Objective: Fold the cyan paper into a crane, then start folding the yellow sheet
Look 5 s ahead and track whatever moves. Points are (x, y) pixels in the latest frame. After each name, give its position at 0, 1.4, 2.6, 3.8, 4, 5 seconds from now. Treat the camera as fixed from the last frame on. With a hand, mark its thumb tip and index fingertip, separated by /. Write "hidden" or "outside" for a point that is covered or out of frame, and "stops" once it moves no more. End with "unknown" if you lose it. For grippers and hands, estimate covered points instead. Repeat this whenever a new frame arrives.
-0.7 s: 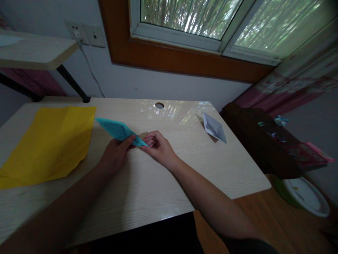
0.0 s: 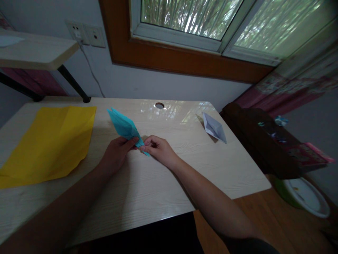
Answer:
folded cyan paper: (127, 129) (126, 130) (131, 135) (144, 131) (143, 131) (141, 130)
left hand: (138, 139)/(137, 143) (132, 134)/(131, 139) (135, 138)/(134, 146) (145, 146)/(139, 147) stops
right hand: (140, 148)/(144, 148) (142, 149)/(141, 156) (142, 146)/(146, 158) (144, 144)/(146, 149) (144, 144)/(145, 148) (144, 145)/(146, 145)

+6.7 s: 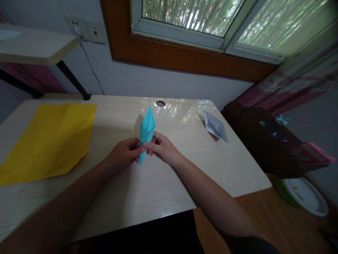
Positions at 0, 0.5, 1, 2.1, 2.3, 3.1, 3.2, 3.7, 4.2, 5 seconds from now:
folded cyan paper: (147, 131) (150, 133) (157, 132) (165, 127) (160, 130) (158, 131) (158, 132) (158, 132) (158, 132) (161, 129)

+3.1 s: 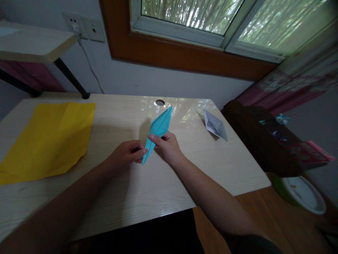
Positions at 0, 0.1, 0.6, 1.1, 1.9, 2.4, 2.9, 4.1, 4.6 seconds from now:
folded cyan paper: (158, 131) (158, 131) (158, 131) (158, 131) (161, 129) (162, 128) (164, 126) (145, 138) (141, 136)
left hand: (148, 151)/(143, 156) (148, 151)/(143, 156) (148, 151)/(143, 157) (148, 151)/(143, 157) (147, 152)/(143, 157) (147, 152)/(143, 157) (146, 152)/(143, 157) (142, 142)/(138, 137) (139, 138)/(136, 136)
right hand: (149, 136)/(155, 142) (149, 136)/(154, 142) (149, 136)/(154, 142) (149, 136)/(153, 142) (152, 134)/(156, 140) (153, 132)/(157, 139) (157, 129)/(160, 136) (141, 146)/(146, 142) (148, 139)/(148, 132)

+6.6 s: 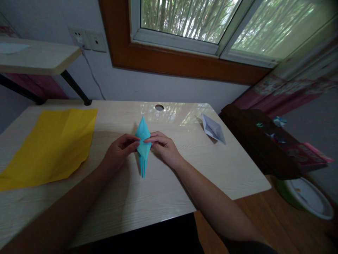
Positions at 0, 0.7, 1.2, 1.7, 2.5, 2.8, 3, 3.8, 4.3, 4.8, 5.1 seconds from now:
folded cyan paper: (143, 144) (144, 145) (142, 140) (137, 139) (141, 134) (143, 136) (142, 138) (137, 144) (137, 147) stops
left hand: (139, 143)/(138, 141) (142, 145)/(136, 134) (137, 143)/(136, 142) (133, 141)/(133, 135) (139, 146)/(138, 145) (140, 148)/(133, 142) (141, 148)/(134, 139) (141, 144)/(137, 136) (142, 145)/(142, 143) (137, 141)/(135, 142) (136, 141)/(133, 142)
right hand: (150, 144)/(146, 143) (148, 143)/(154, 136) (148, 143)/(149, 139) (148, 148)/(146, 134) (148, 145)/(149, 143) (147, 143)/(151, 140) (146, 144)/(151, 142) (142, 150)/(146, 144) (141, 153)/(145, 152) stops

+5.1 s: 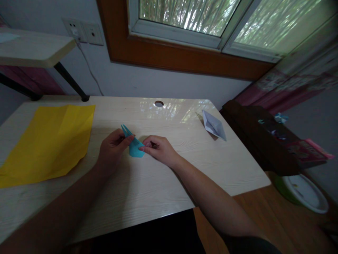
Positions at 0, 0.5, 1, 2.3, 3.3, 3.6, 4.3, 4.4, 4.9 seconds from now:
left hand: (134, 137)/(132, 139) (135, 137)/(133, 138) (137, 139)/(136, 137) (137, 138)/(137, 140) stops

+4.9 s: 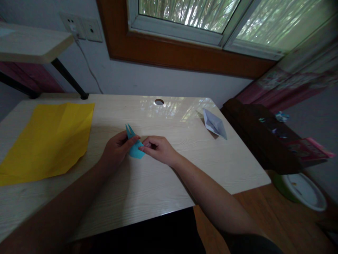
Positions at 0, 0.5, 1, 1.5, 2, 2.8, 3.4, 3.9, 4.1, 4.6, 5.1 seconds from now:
folded cyan paper: (135, 144) (135, 144) (135, 144) (136, 144) (136, 143) (136, 143) (136, 143) (137, 141) (139, 138) (142, 135) (142, 134)
right hand: (140, 149)/(144, 150) (140, 149)/(144, 150) (140, 149)/(144, 150) (140, 147)/(144, 149) (141, 147)/(144, 148) (141, 146)/(144, 148) (141, 146)/(144, 148) (142, 145)/(145, 147) (144, 141)/(147, 144) (145, 138)/(147, 142) (146, 138)/(147, 142)

